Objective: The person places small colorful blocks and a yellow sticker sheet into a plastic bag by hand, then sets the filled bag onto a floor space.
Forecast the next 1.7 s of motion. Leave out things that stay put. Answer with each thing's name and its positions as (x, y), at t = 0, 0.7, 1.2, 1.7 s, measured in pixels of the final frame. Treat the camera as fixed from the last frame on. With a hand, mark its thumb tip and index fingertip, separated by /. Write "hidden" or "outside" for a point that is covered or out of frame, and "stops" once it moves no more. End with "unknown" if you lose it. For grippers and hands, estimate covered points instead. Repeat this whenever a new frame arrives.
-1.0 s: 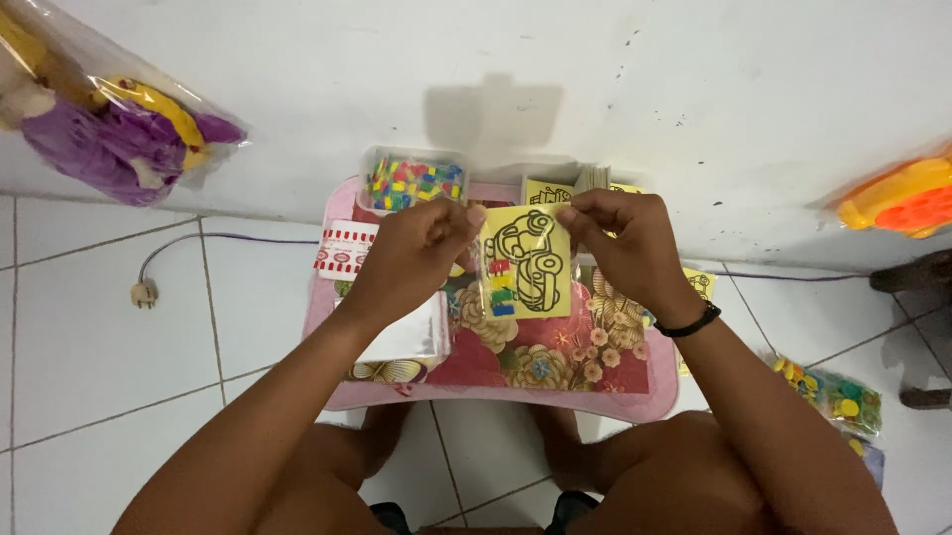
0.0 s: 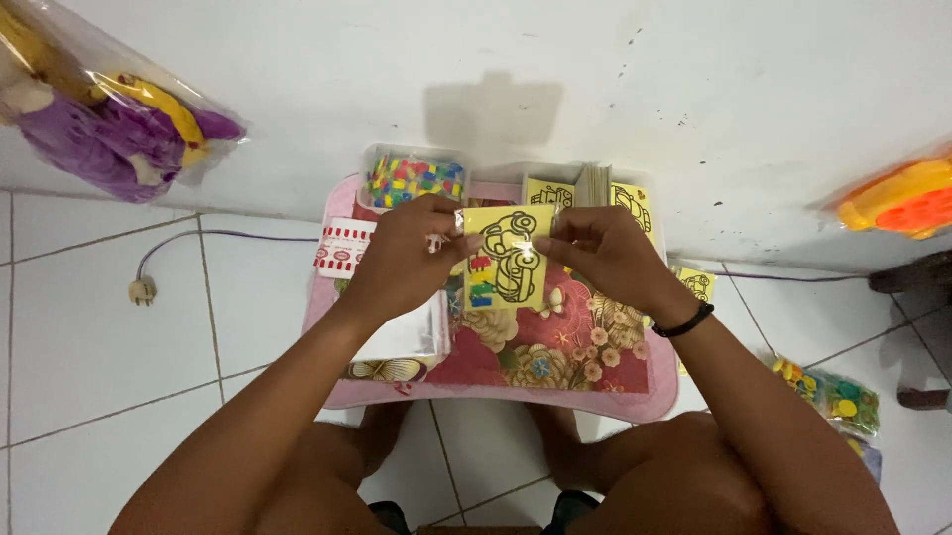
clear plastic bag with yellow car sticker sheet and colorful blocks: (506, 257) (509, 237) (641, 206) (716, 313)
left hand: (478, 236)/(462, 257) (477, 220)/(470, 242) (513, 304)/(503, 299) (543, 335)/(542, 335)
right hand: (547, 246)/(547, 252) (553, 240)/(550, 233) (685, 211)/(688, 209) (737, 330)/(735, 336)

